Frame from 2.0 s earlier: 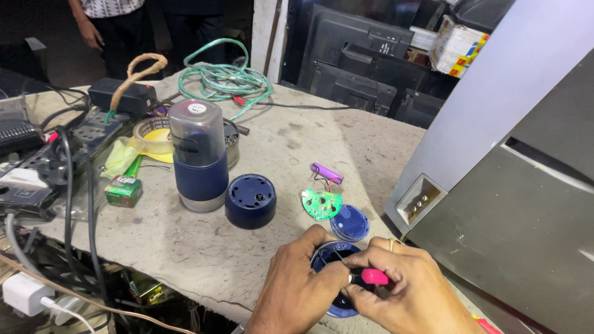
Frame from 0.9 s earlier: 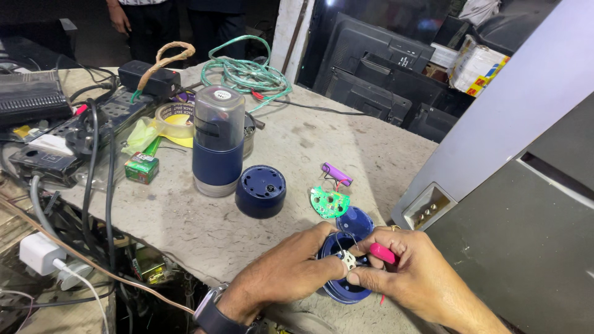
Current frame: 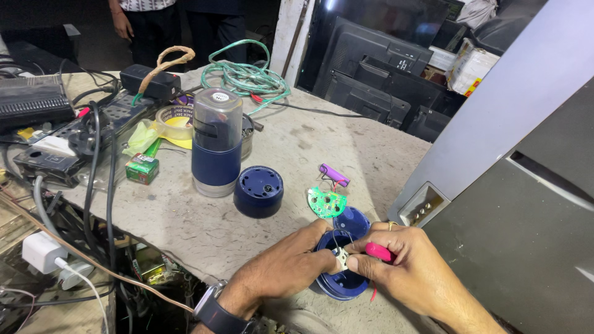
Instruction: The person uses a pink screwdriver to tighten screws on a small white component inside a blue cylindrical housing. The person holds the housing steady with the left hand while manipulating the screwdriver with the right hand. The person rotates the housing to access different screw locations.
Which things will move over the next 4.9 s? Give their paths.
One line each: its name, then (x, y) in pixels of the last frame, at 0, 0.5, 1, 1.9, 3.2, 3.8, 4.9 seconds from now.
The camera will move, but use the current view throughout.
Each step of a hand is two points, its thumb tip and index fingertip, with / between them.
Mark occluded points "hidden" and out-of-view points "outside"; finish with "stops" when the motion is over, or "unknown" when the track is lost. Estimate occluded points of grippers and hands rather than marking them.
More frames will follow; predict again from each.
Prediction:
blue cylindrical motor housing: (343, 266) (347, 261) (338, 275) (339, 277) stops
pink screwdriver: (376, 251) (381, 254) (375, 277) (375, 284) (371, 283) (367, 289) (368, 291)
left hand: (333, 261)/(337, 243) (340, 252)/(327, 242) (329, 271)/(331, 239) (326, 272)/(334, 242) (328, 280)/(336, 244) (325, 286)/(331, 249) (325, 280)/(326, 255)
right hand: (346, 266)/(341, 255) (349, 260)/(348, 249) (351, 281)/(347, 264) (349, 286)/(347, 266) (343, 298)/(349, 273) (351, 302)/(349, 277) (346, 299)/(349, 273)

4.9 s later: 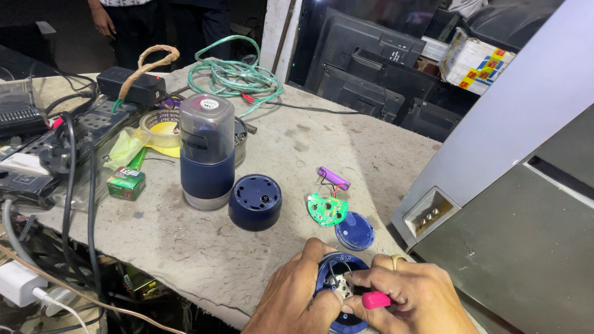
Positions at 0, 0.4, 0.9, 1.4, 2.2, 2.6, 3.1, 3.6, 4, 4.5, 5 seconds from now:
blue cylindrical motor housing: (343, 292) (341, 297) (338, 301) (334, 302) (339, 290) (338, 288) (341, 298) (349, 302) (349, 310) stops
pink screwdriver: (374, 301) (381, 317) (428, 289) (413, 324) (456, 310) outside outside outside outside outside (364, 328)
left hand: (330, 293)/(329, 263) (339, 308)/(335, 267) (332, 299)/(337, 269) (330, 296)/(334, 267) (340, 283)/(339, 261) (338, 279)/(341, 261) (339, 310)/(339, 256) (346, 312)/(343, 259) (346, 320)/(345, 267) (344, 330)/(344, 274) (341, 319)/(343, 271)
right hand: (352, 310)/(353, 281) (351, 315)/(353, 295) (397, 290)/(391, 277) (377, 315)/(377, 296) (420, 316)/(449, 309) outside/(432, 333) (390, 321)/(401, 304) outside/(434, 331) outside outside outside

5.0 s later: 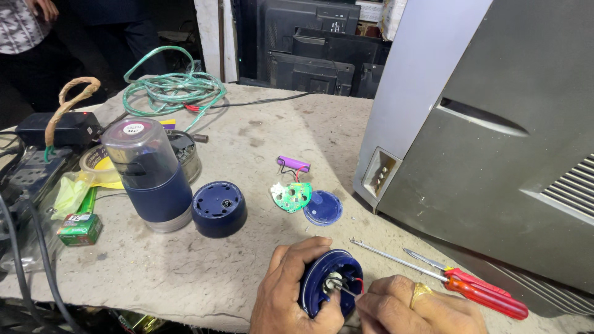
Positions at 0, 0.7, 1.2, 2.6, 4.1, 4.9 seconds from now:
blue cylindrical motor housing: (332, 286) (331, 279) (327, 274) (266, 243) (287, 230) (285, 222)
pink screwdriver: (351, 293) (422, 300) (438, 288) (330, 266) (348, 254) (345, 255)
small metal blender blade: hidden hidden hidden (304, 242) (319, 230) (318, 224)
left hand: (329, 292)/(321, 248) (333, 293)/(322, 242) (325, 287)/(315, 239) (238, 230)/(265, 212) (260, 233)/(284, 211) (260, 225)/(288, 206)
right hand: (369, 314)/(373, 307) (396, 281)/(408, 284) (409, 268)/(415, 260) (294, 261)/(297, 267) (328, 255)/(329, 234) (316, 251)/(327, 249)

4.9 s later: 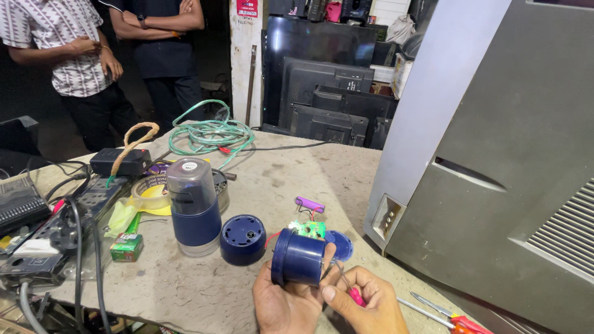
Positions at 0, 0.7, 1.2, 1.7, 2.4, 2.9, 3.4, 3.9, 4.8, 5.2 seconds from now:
blue cylindrical motor housing: (299, 259) (297, 258) (295, 259) (289, 261) (301, 264) (326, 283) (383, 308) (362, 317) (318, 278) (313, 279)
pink screwdriver: (355, 295) (351, 288) (362, 273) (379, 281) (406, 295) stops
small metal blender blade: (329, 264) (330, 263) (337, 272) (343, 281) hidden hidden hidden hidden hidden hidden
left hand: (275, 259)/(302, 244) (274, 261)/(293, 252) (271, 260)/(290, 241) (263, 257)/(285, 235) (277, 265)/(305, 243) (306, 277)/(319, 251) (363, 313)/(378, 282) (329, 320)/(361, 283) (293, 272)/(317, 255) (288, 272)/(312, 257)
right hand: (326, 291)/(337, 291) (322, 286)/(329, 250) (335, 263)/(339, 267) (371, 275)/(384, 271) (324, 272)/(327, 258) (346, 282)/(340, 290) (378, 297)/(364, 300) (363, 312)/(347, 315) (347, 288)/(342, 296) (339, 296)/(345, 294)

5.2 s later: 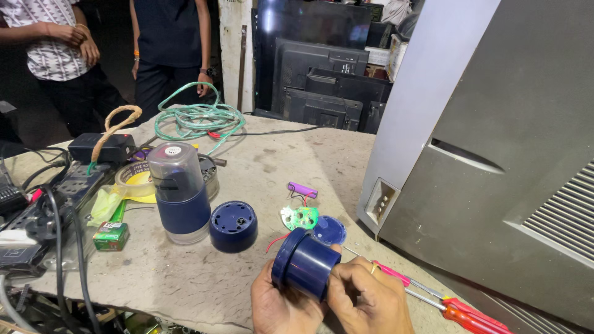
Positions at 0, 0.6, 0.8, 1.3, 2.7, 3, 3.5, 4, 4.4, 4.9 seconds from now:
blue cylindrical motor housing: (306, 264) (304, 258) (302, 259) (293, 268) (287, 257) stops
small metal blender blade: hidden (325, 263) (324, 265) (323, 275) (340, 267) (324, 260) (321, 260) (317, 261) stops
left hand: (280, 258)/(305, 243) (284, 247)/(306, 237) (286, 254)/(307, 246) (267, 255)/(288, 238) (260, 257)/(265, 237) (263, 255)/(269, 235) (262, 255)/(267, 234) (257, 249)/(264, 235) (260, 252)/(266, 232) (262, 253)/(266, 232)
right hand: (332, 281)/(338, 278) (325, 274)/(329, 262) (320, 277)/(326, 265) (324, 291)/(329, 274) (347, 266)/(335, 252) (329, 266)/(327, 249) (322, 271)/(322, 253) (315, 275)/(317, 258) (324, 282)/(312, 266) (321, 261)/(321, 260)

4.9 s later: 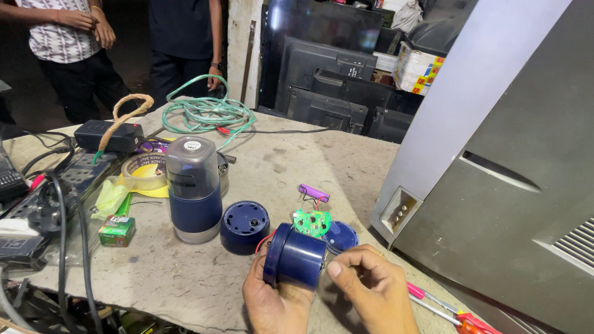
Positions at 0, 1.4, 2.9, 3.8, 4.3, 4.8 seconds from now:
blue cylindrical motor housing: (295, 258) (290, 259) (290, 266) (300, 275) stops
left hand: (269, 255)/(274, 233) (262, 254)/(268, 237) (261, 255)/(275, 239) (271, 266)/(286, 238) stops
right hand: (331, 267)/(330, 266) (349, 308)/(334, 292) (328, 276)/(330, 296) (332, 288)/(321, 296) (340, 282)/(333, 294) (330, 299)/(333, 279)

